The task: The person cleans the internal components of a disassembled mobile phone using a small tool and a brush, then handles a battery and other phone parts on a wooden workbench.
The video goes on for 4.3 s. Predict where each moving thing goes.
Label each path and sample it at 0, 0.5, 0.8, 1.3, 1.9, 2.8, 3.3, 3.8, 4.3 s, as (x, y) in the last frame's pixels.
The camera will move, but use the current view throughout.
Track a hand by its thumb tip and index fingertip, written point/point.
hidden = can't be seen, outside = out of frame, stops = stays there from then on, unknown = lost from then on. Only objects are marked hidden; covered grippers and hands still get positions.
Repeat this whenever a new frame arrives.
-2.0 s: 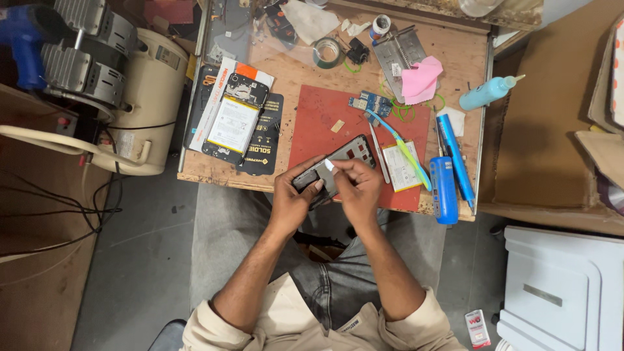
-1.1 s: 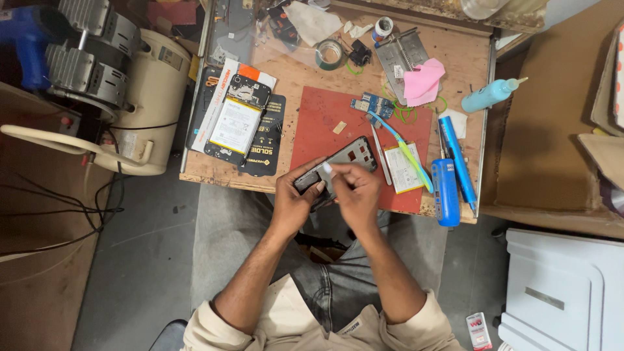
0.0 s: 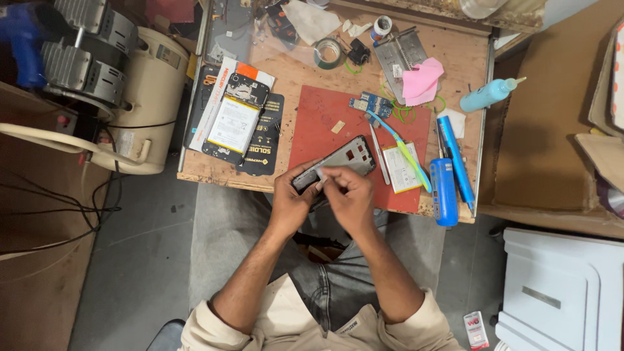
small metal scraper blade: (321, 174) (317, 174) (316, 177) (317, 176) (333, 165) (319, 172) (328, 169) (346, 160) (342, 163)
right hand: (327, 178)/(322, 169) (325, 180)/(319, 171) (321, 183)/(316, 177) (322, 182)/(317, 174) (336, 171)/(334, 161) (323, 181)/(324, 174) (332, 172)/(333, 170) (347, 165)/(348, 160) (349, 165)/(346, 163)

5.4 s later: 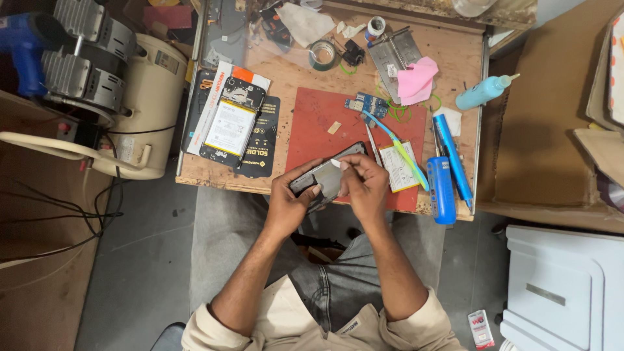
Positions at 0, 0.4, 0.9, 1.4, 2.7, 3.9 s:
small metal scraper blade: (336, 163) (336, 163) (335, 163) (343, 160) (361, 150) (319, 176)
right hand: (345, 164)/(338, 162) (344, 163)/(339, 163) (342, 165)/(339, 163) (345, 162)/(347, 157) (364, 149)/(365, 145) (324, 176)/(325, 172)

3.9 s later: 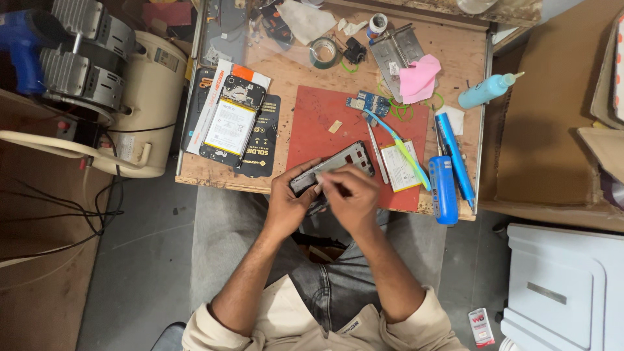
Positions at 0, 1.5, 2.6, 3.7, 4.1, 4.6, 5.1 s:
gray metal phone frame: (332, 174) (334, 176) (340, 186) (331, 166) stops
small metal scraper blade: (319, 176) (311, 181) (310, 187) (309, 177) (312, 177) (310, 182) (309, 182)
left hand: (321, 186)/(322, 159) (322, 189)/(325, 163) (317, 202)/(332, 166) (316, 191)/(318, 152) stops
right hand: (324, 176)/(325, 172) (318, 181)/(319, 176) (315, 183)/(317, 179) (313, 183)/(315, 175) (315, 182)/(316, 174) (314, 184)/(316, 183) (312, 184)/(316, 184)

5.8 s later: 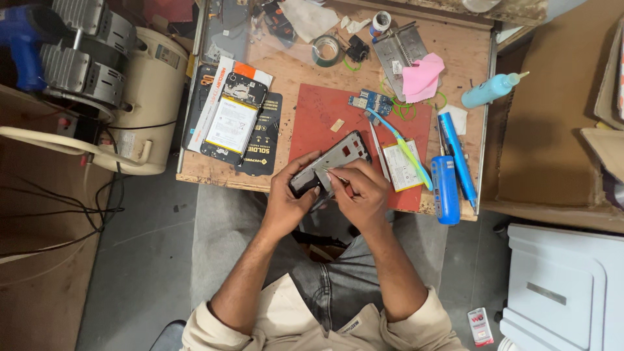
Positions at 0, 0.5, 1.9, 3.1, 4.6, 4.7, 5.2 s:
left hand: (317, 191)/(318, 153) (316, 193)/(314, 162) (314, 171)/(311, 163) (319, 184)/(315, 162) (298, 189)/(309, 156) (300, 191)/(310, 155) (312, 193)/(317, 155)
right hand: (330, 174)/(333, 169) (323, 181)/(326, 177) (337, 170)/(334, 164) (332, 175)/(329, 170) (333, 176)/(330, 171) (344, 172)/(331, 162) (322, 177)/(325, 170)

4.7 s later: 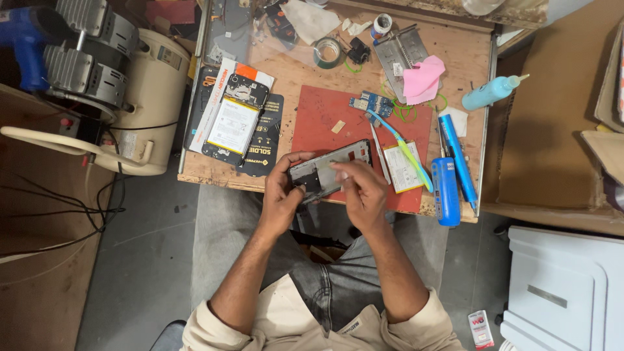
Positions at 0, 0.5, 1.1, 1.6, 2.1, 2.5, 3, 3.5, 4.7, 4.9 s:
gray metal phone frame: (330, 172) (335, 171) (335, 168) (312, 147) (318, 154) (322, 173) (326, 188) (346, 217) (320, 210) (317, 216)
left hand: (301, 191)/(311, 156) (313, 193)/(318, 156) (316, 183)/(314, 153) (284, 163)/(274, 151) (285, 166)/(282, 160) (321, 183)/(310, 172) (269, 161)/(266, 146) (290, 182)/(277, 135) (324, 199)/(306, 168) (314, 183)/(299, 179)
right hand: (345, 173)/(333, 162) (323, 177)/(326, 170) (330, 200)/(330, 201) (323, 210)/(329, 201) (328, 185)/(336, 176) (331, 181)/(329, 182) (340, 186)/(333, 186) (365, 219)/(355, 209) (331, 195)/(327, 206) (326, 200)/(331, 212)

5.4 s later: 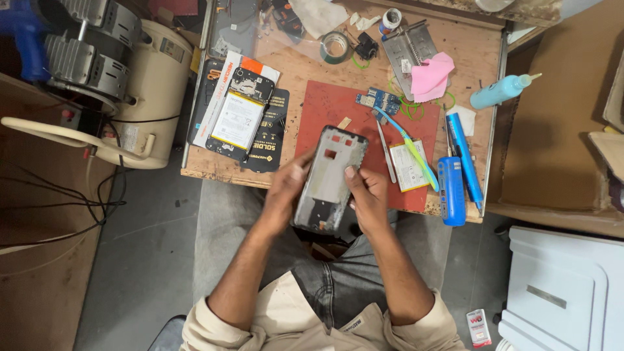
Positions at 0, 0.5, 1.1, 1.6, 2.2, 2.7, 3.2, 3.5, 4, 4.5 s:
gray metal phone frame: (330, 179) (331, 185) (327, 204) (328, 205) (333, 208) (331, 204) (326, 203) stops
small metal scraper blade: hidden hidden (334, 186) (339, 184) (345, 178) (315, 202) (332, 183) (332, 181) (315, 195) (329, 182)
left hand: (306, 173)/(316, 154) (326, 204)/(341, 173) (299, 172)/(344, 187) (297, 172)/(342, 184) (302, 176)/(347, 184) (297, 171)/(336, 179) (292, 164)/(339, 182) stops
right hand: (352, 171)/(344, 189) (389, 159)/(397, 151) (338, 188)/(339, 185) (338, 186)/(345, 179) (344, 183)/(349, 173) (325, 200)/(328, 194) (336, 183)/(337, 177) (335, 181)/(338, 179) (324, 192)/(328, 189) (332, 185)/(335, 180)

